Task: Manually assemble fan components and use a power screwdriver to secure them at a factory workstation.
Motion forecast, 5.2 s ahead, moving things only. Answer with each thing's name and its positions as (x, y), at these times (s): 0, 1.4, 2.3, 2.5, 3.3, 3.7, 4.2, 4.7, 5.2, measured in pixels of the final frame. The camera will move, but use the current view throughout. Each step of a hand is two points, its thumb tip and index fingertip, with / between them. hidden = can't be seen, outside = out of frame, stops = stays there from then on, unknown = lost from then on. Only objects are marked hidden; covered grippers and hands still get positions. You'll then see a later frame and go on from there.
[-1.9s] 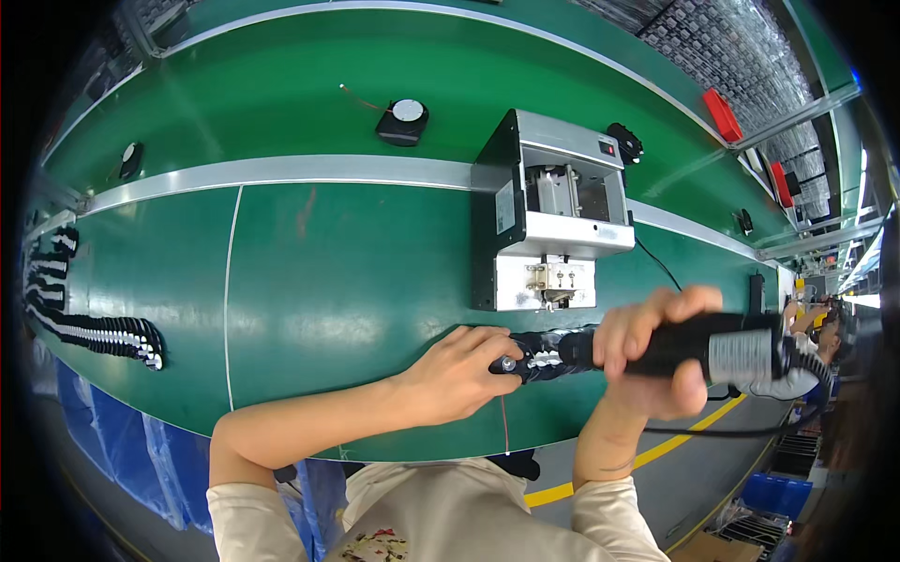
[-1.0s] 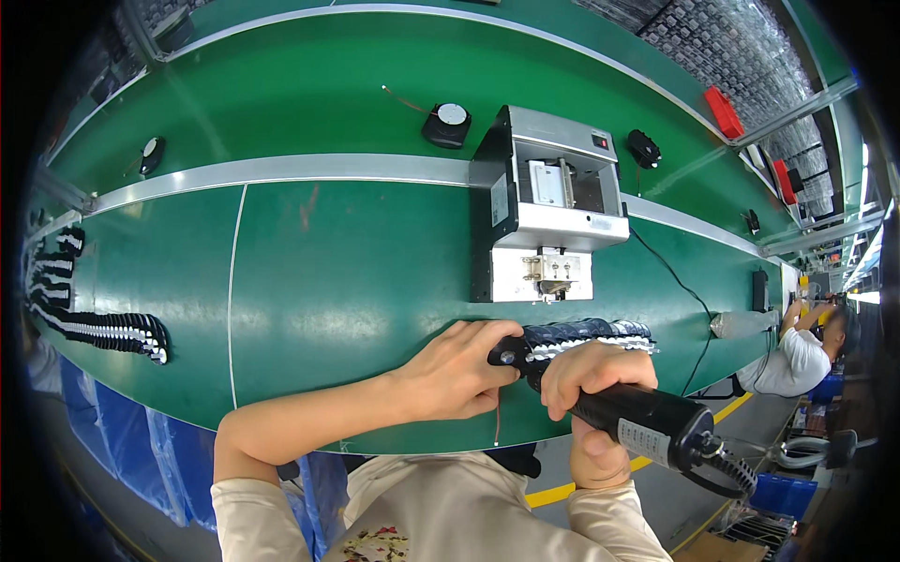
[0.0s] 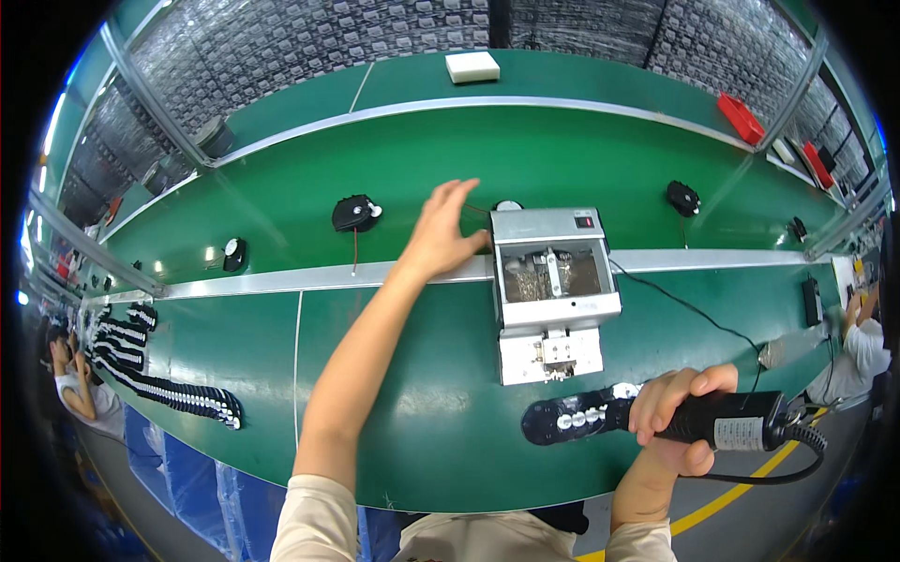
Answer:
black electric screwdriver: (699, 419) (700, 413) (763, 356) (744, 394) (705, 425) (699, 405) (649, 334) (630, 421) (617, 427)
black blower fan with red wire: (506, 207) (400, 191) (423, 415) (427, 414) (534, 419) (541, 418) (531, 418) stops
left hand: (479, 231)/(474, 182) (362, 175)/(376, 169) (423, 441)/(418, 419) (441, 439)/(418, 424) (529, 449)/(551, 439) (535, 449)/(553, 439) (529, 450)/(542, 442) stops
right hand: (697, 462)/(701, 381) (727, 452)/(721, 371) (821, 381)/(822, 292) (782, 425)/(790, 327) (716, 471)/(726, 378) (720, 444)/(717, 346) (622, 344)/(630, 283) (625, 456)/(632, 379) (581, 458)/(602, 394)

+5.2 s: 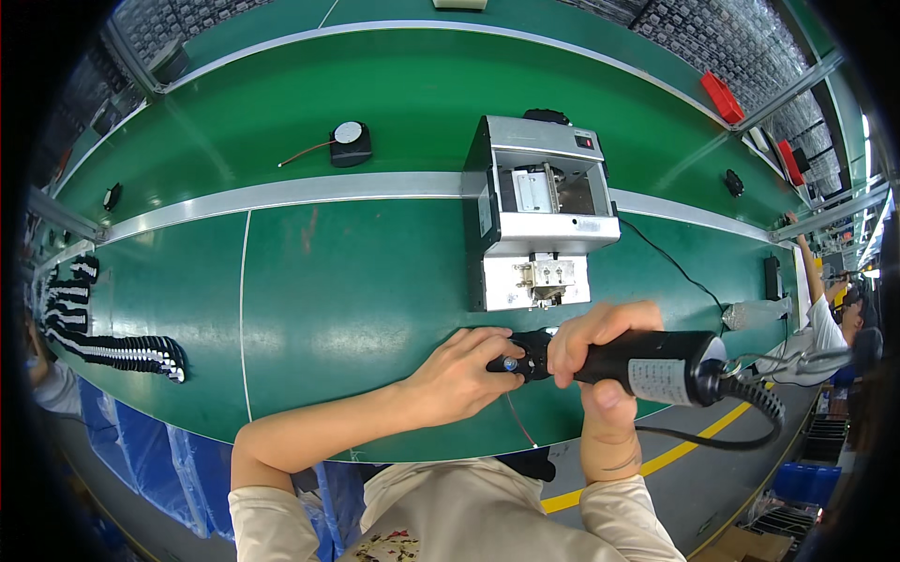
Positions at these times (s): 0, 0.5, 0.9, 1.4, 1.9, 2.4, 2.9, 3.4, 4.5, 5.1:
black electric screwdriver: (626, 361) (664, 341) (657, 262) (628, 382) (611, 420) (711, 350) (693, 361) (696, 371) stops
black blower fan with red wire: (505, 358) (504, 358) (503, 360) (503, 361) (505, 360) (442, 327) (423, 107) stops
black blower fan with red wire: (350, 143) (350, 143) (350, 143) (350, 143) (350, 143) (350, 143) (482, 127) (318, 200) (524, 366) (535, 363)
left hand: (503, 391)/(518, 382) (503, 392)/(517, 381) (503, 390)/(517, 380) (511, 389)/(512, 383) (501, 393)/(516, 385) (418, 353)/(450, 320) (444, 163)/(449, 140) (288, 195)/(289, 196) (496, 393)/(508, 382) (501, 395)/(525, 382)
right hand: (589, 397)/(606, 325) (683, 377)/(675, 283) (659, 268)/(644, 203) (625, 421)/(630, 347) (564, 459)/(586, 387) (728, 384)/(728, 305) (694, 399)/(698, 318) (689, 409)/(690, 328) stops

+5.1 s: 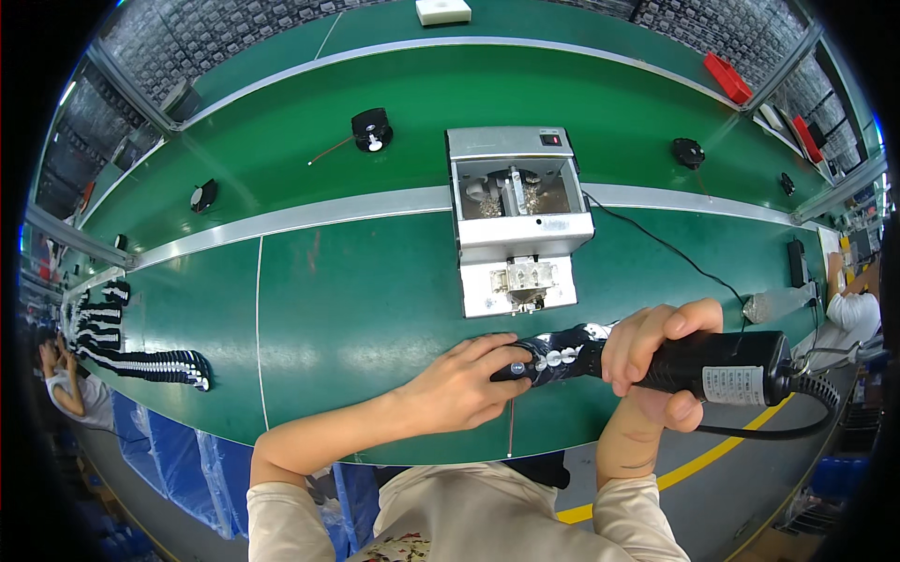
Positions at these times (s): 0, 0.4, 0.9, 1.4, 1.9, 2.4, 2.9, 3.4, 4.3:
black electric screwdriver: (686, 365) (665, 292) (617, 253) (595, 357) (613, 340) (615, 254) (604, 341) (570, 361) (606, 257)
black blower fan with red wire: (510, 364) (508, 361) (493, 365) stops
left hand: (501, 399)/(524, 386) (511, 392)/(520, 385) (494, 395)/(505, 386) stops
right hand: (677, 411)/(677, 317) (636, 302)/(657, 210) (576, 246)/(599, 195) (565, 374)/(600, 311) (601, 359)/(632, 280) (605, 245)/(612, 185) (592, 355)/(610, 280) (517, 374)/(557, 320) (576, 247)/(613, 190)

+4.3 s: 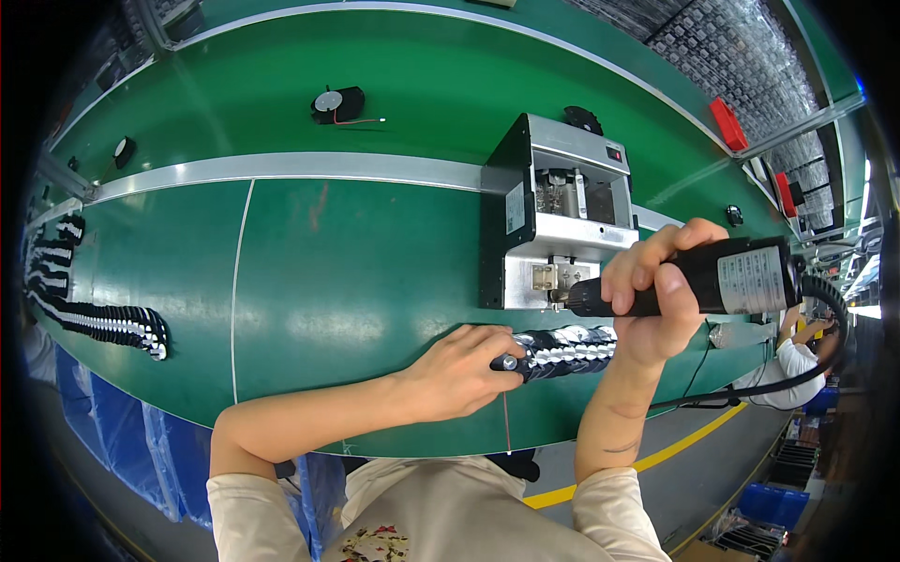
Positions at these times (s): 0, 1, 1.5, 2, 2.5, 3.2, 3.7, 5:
black electric screwdriver: (682, 282) (624, 425) (694, 392) (705, 383) (695, 373) (692, 382) (696, 381) (695, 300)
black blower fan with red wire: (505, 357) (506, 360) (509, 362) (311, 129) (328, 98) stops
black blower fan with red wire: (337, 105) (337, 105) (337, 105) (337, 105) (479, 112) (513, 360) (546, 359) (519, 353)
left hand: (499, 389)/(516, 381) (491, 399)/(518, 385) (494, 390)/(519, 373) (307, 169)/(325, 126) (446, 140)/(460, 97) (433, 368)/(464, 320) (501, 386)/(527, 376) (502, 386)/(520, 377)
right hand: (668, 270)/(691, 228) (565, 430)/(604, 393) (690, 420)/(715, 354) (682, 406)/(699, 343) (662, 392)/(683, 340) (637, 405)/(670, 345) (659, 401)/(672, 344) (665, 297)/(688, 253)

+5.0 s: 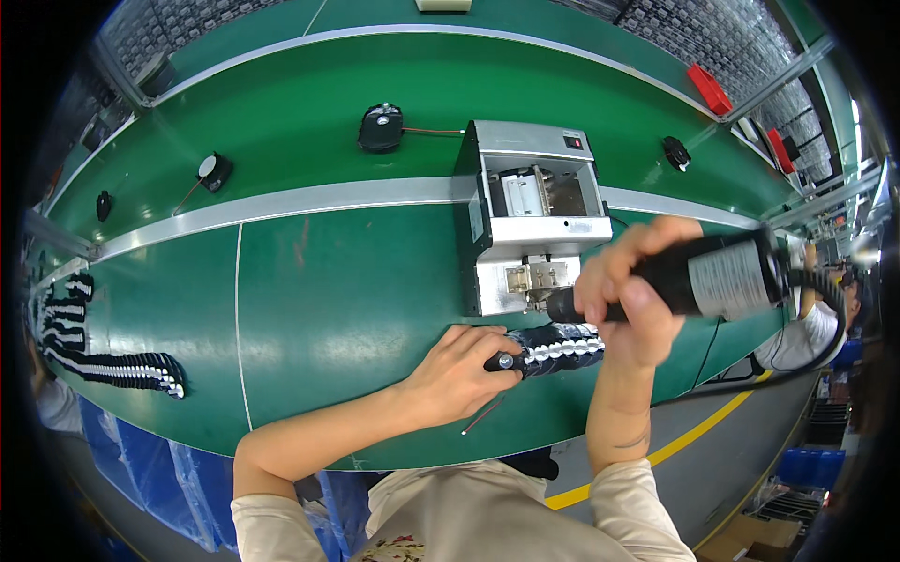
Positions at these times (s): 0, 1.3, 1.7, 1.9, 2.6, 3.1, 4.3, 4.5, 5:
black electric screwdriver: (665, 282) (633, 352) (657, 264) (661, 293) (624, 386) (618, 401) (689, 353) (697, 356) (690, 361)
black blower fan with red wire: (502, 357) (500, 356) (498, 353) (499, 355) (499, 356) (501, 356) (436, 121) stops
black blower fan with red wire: (214, 171) (214, 171) (214, 171) (214, 171) (214, 171) (214, 171) (381, 126) (373, 112) (414, 334)
left hand: (499, 390)/(515, 379) (501, 390)/(517, 377) (499, 386)/(518, 376) (505, 385)/(517, 377) (503, 388)/(518, 377) (496, 392)/(515, 376) (398, 143)/(386, 111) (355, 110)/(356, 99) (368, 294)/(372, 280)
right hand: (628, 284)/(653, 232) (590, 377)/(617, 308) (640, 262)/(660, 198) (638, 297)/(660, 230) (573, 403)/(611, 351) (552, 414)/(583, 366) (657, 376)/(677, 298) (671, 380)/(687, 305) (652, 387)/(669, 308)

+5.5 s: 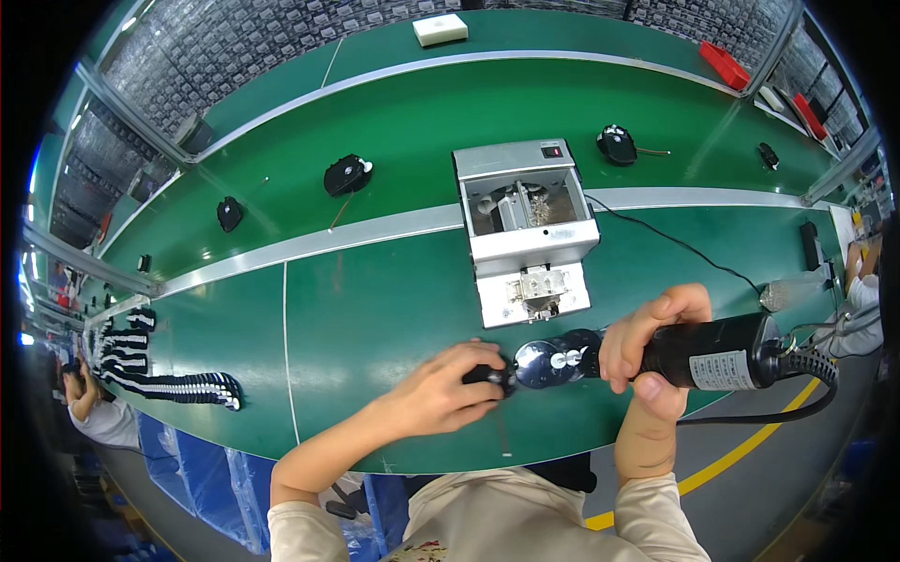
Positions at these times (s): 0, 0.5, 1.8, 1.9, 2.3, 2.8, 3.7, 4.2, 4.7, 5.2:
black electric screwdriver: (685, 354) (683, 360) (660, 278) (650, 271) (622, 259) (606, 349) (635, 278) (617, 339) (601, 391) (598, 408)
black blower fan with red wire: (489, 377) (531, 358) (505, 364) (503, 363) (493, 363) (485, 362) stops
left hand: (490, 403)/(491, 395) (529, 399)/(543, 383) (521, 398)/(535, 385) (522, 398)/(535, 386) (521, 397)/(536, 386) (522, 399)/(534, 387) (524, 397)/(534, 387) (524, 397)/(535, 388) (528, 396)/(533, 388) (517, 401)/(530, 389)
right hand: (638, 389)/(660, 301) (631, 398)/(656, 309) (607, 286)/(642, 209) (596, 277)/(630, 204) (564, 271)/(597, 209) (557, 362)/(592, 310) (614, 279)/(646, 195) (590, 350)/(622, 279) (553, 402)/(591, 356) (539, 420)/(564, 380)

